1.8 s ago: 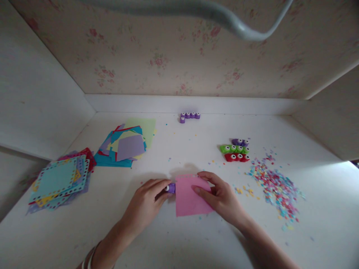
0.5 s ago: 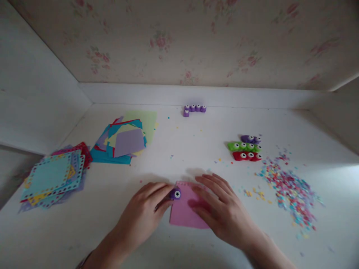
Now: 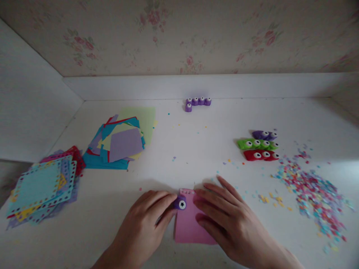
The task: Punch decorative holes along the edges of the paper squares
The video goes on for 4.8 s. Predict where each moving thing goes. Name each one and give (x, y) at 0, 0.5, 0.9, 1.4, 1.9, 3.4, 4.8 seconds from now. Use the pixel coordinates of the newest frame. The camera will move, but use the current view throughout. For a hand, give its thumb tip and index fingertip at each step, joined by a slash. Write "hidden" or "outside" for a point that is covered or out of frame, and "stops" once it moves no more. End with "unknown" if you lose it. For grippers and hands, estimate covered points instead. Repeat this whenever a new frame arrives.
pink paper square: (196, 217) (196, 216) (196, 216) (197, 217) (199, 221) (205, 235) (201, 233)
purple craft punch: (180, 203) (180, 203) (180, 203) (179, 202) (178, 196) (170, 186) hidden
left hand: (175, 209)/(179, 197) (176, 209)/(180, 197) (176, 209)/(181, 198) (176, 208)/(180, 196) (183, 202)/(184, 199) (168, 220)/(176, 210) (171, 212)/(177, 209)
right hand: (205, 218)/(193, 203) (205, 219)/(192, 203) (204, 222)/(191, 203) (206, 222)/(193, 206) (207, 223)/(197, 205) (208, 236)/(198, 215) (256, 128)/(255, 128)

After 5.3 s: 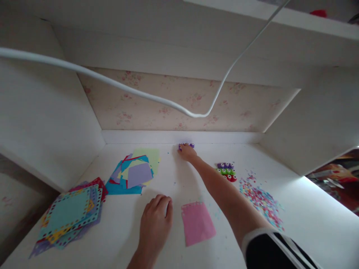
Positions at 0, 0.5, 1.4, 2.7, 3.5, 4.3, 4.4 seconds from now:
pink paper square: (197, 223) (197, 223) (205, 209) (202, 212) (197, 213) stops
purple craft punch: (181, 149) (175, 181) (177, 202) (188, 208) stops
left hand: (168, 202)/(172, 202) (168, 201)/(170, 193) (174, 207)/(179, 195) (187, 214)/(188, 206) (185, 211)/(186, 204) stops
right hand: (177, 150)/(179, 146) (177, 183)/(171, 174) (206, 204)/(206, 190) (205, 213)/(201, 199) (204, 216)/(196, 207) stops

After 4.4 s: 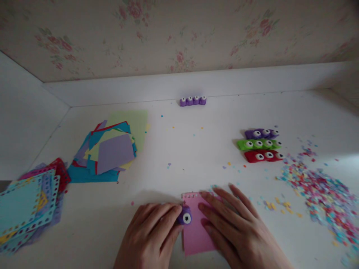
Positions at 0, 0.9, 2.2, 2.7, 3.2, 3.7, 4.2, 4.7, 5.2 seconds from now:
pink paper square: (202, 223) (201, 227) (204, 228) (204, 228) (204, 228) (204, 228) (206, 224) (216, 219) (214, 217)
purple craft punch: (186, 216) (181, 215) (246, 163) (254, 133) (250, 135) (245, 137) stops
purple craft punch: (203, 100) (203, 100) (203, 100) (203, 100) (202, 101) (190, 130) (178, 205) (178, 205) (182, 211)
left hand: (178, 224)/(183, 208) (183, 211)/(182, 220) (177, 241)/(180, 218) (173, 235)/(183, 225) (185, 260)/(186, 267) (182, 244)/(190, 227) (179, 222)/(178, 198) (174, 215)/(176, 203) (178, 220)/(181, 208)
right hand: (211, 226)/(198, 211) (213, 230)/(198, 215) (257, 168)/(250, 156) (246, 133)/(246, 135) (195, 106)/(198, 98) (190, 133)/(192, 122) (206, 220)/(203, 187) (223, 220)/(223, 185) (219, 220)/(221, 187)

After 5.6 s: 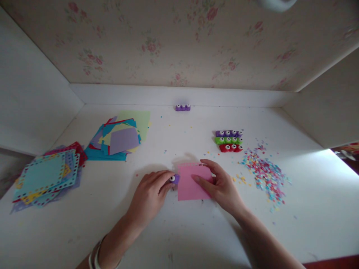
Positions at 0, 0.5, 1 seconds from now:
pink paper square: (194, 182) (190, 189) (188, 189)
left hand: (172, 183)/(175, 175) (176, 189)/(178, 178) (175, 187)/(179, 181)
right hand: (196, 177)/(200, 162) (196, 184)/(193, 169) (195, 186)/(185, 176)

